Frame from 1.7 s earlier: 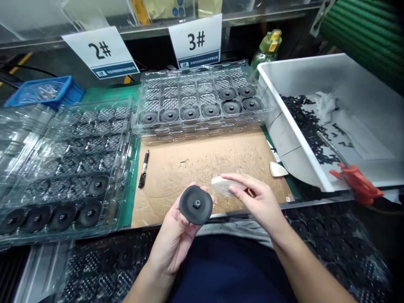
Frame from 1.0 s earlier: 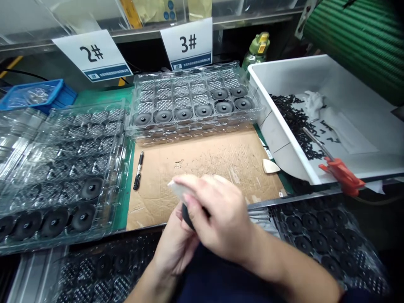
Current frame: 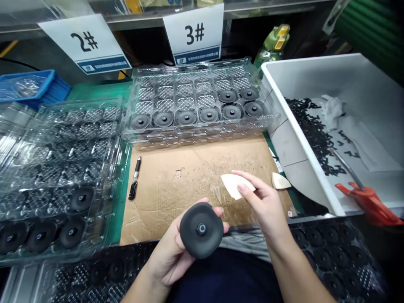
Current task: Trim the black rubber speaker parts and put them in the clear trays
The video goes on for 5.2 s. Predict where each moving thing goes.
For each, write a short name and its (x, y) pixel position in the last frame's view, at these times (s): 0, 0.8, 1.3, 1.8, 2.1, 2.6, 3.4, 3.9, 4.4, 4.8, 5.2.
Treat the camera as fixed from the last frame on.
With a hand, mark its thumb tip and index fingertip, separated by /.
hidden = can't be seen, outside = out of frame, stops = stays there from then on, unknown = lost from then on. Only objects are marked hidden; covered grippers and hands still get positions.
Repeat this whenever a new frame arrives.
white wedge-shaped sponge: (235, 185) (222, 177) (221, 176) (180, 229) (178, 270) (191, 233) (200, 208) (167, 266) (175, 242) (209, 189) (209, 189)
black rubber speaker disc: (201, 230) (186, 154) (184, 177) (189, 224) (164, 286) (160, 281) (156, 274) (148, 265) (171, 286) (145, 295) (158, 283)
left hand: (198, 235)/(208, 203) (177, 176)/(196, 166) (174, 195)/(194, 178) (184, 223)/(186, 193) (181, 268)/(180, 218) unknown
right hand: (237, 185)/(232, 173) (223, 176)/(219, 168) (223, 175)/(218, 168) (199, 256)/(175, 235) (189, 294)/(162, 278) (212, 263)/(188, 245) (210, 214)/(200, 207) (166, 288)/(141, 277) (184, 287)/(162, 272) (215, 194)/(208, 183) (211, 222)/(202, 208)

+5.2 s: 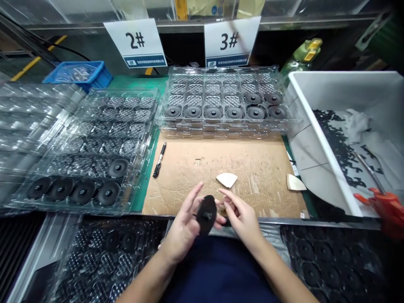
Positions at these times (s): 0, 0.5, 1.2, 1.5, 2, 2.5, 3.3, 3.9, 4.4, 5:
black rubber speaker disc: (206, 215) (203, 226) (88, 264) (81, 255) (73, 258) hidden hidden hidden hidden hidden
black rubber speaker disc: hidden hidden hidden hidden hidden hidden outside (256, 150) (247, 202) (250, 236)
left hand: (198, 221)/(202, 185) (211, 239)/(188, 189) (89, 263)/(90, 258) (80, 247)/(75, 245) (115, 275)/(111, 269) (174, 208)/(185, 209) (195, 183)/(202, 182) (193, 173)/(195, 165) (238, 217)/(249, 211) (238, 255)/(250, 236)
right hand: (228, 204)/(221, 191) (224, 223)/(216, 205) (212, 217)/(210, 210) (210, 218)/(209, 211) (211, 217)/(211, 207) (228, 201)/(220, 195) outside (251, 166)/(240, 162) (250, 194)/(230, 196) (251, 217)/(219, 226)

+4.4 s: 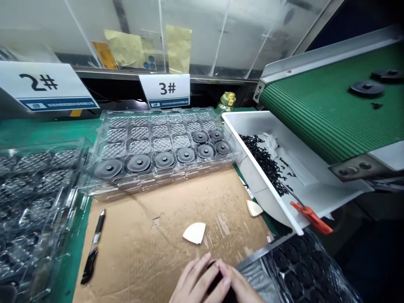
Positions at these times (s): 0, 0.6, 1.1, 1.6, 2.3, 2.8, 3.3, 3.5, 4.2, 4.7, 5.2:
white wedge-shaped sponge: (194, 233) (194, 233) (194, 234) (187, 255) outside (207, 299) outside (217, 223) (209, 222) (235, 208) (170, 301)
black rubber speaker disc: (221, 282) outside outside outside outside outside outside outside (250, 231) (225, 231) (180, 285)
left hand: (217, 299)/(227, 281) outside outside/(153, 293) outside/(147, 278) outside/(159, 273) outside/(178, 267) outside/(210, 283) outside/(209, 260) (227, 243)/(221, 215) (209, 239)/(204, 217) (184, 279)/(174, 240)
right hand: (221, 262)/(202, 266) outside (199, 260)/(193, 233) (191, 259)/(183, 249) outside outside outside (221, 221)/(211, 215) (220, 229)/(212, 216) (240, 217)/(232, 199) outside/(170, 293)

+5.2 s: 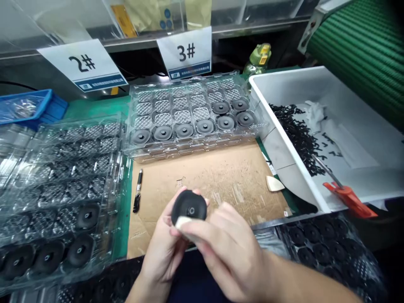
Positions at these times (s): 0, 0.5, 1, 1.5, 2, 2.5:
white wedge-shaped sponge: (185, 225) (206, 209) (160, 224) (215, 209) (212, 209) (198, 221)
black rubber speaker disc: (189, 211) (198, 225) (194, 233) (190, 219) (204, 227) hidden
left hand: (196, 214)/(189, 190) (196, 223)/(200, 201) (190, 223)/(195, 201) (183, 223)/(191, 198) (204, 221)/(213, 213) unknown
right hand: (202, 233)/(183, 216) (220, 224)/(201, 211) (192, 226)/(166, 228) (219, 207)/(209, 200) (212, 219)/(194, 225) (221, 235)/(195, 232)

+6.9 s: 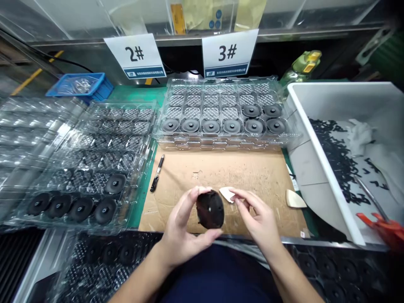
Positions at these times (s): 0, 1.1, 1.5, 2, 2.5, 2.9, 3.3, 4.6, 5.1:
white wedge-shaped sponge: (227, 194) (232, 194) (232, 194) (232, 194) (232, 194) (232, 194) (228, 195) (236, 197) (236, 197)
black rubber speaker disc: (210, 210) outside outside (39, 212) (83, 189) (91, 185) (98, 182) stops
black rubber speaker disc: hidden outside outside outside outside outside outside (322, 180) (244, 240)
left hand: (217, 233)/(198, 190) outside outside (30, 227)/(59, 217) (88, 185)/(81, 178) (111, 197)/(105, 180) (191, 192)/(191, 179) (216, 215)/(220, 202) (254, 252)/(242, 213)
right hand: (238, 201)/(230, 192) outside (241, 271)/(234, 253) (199, 203)/(191, 208) (202, 202)/(192, 208) (211, 200)/(199, 201) (231, 198)/(226, 186) (335, 206)/(341, 138) (239, 273)/(257, 217)

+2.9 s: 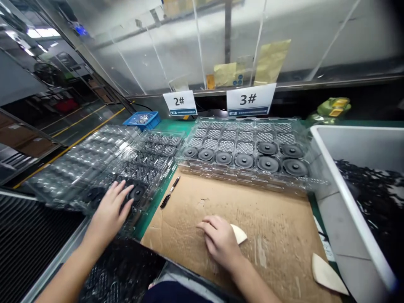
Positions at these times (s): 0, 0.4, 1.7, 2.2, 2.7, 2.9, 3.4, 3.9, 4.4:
white wedge-shaped sponge: (239, 234) (231, 233) (239, 239) (239, 239) (227, 241) (226, 236) (174, 264) (221, 279) (204, 276)
black rubber speaker disc: hidden hidden (333, 245) (234, 297) (197, 249) (195, 246) (189, 251) (204, 277) (209, 296)
left hand: (131, 202)/(132, 188) (193, 218)/(196, 205) (210, 251)/(217, 238) outside/(237, 258) (187, 245)/(198, 228) (183, 244)/(197, 228) (182, 260)/(196, 232) (188, 280)/(209, 246) (210, 280)/(223, 249)
right hand: (209, 232)/(197, 229) (232, 238)/(229, 222) (320, 277)/(311, 195) outside/(247, 267) (233, 250)/(228, 235) (224, 243)/(220, 227) (185, 279)/(177, 251) outside/(215, 271) outside/(205, 284)

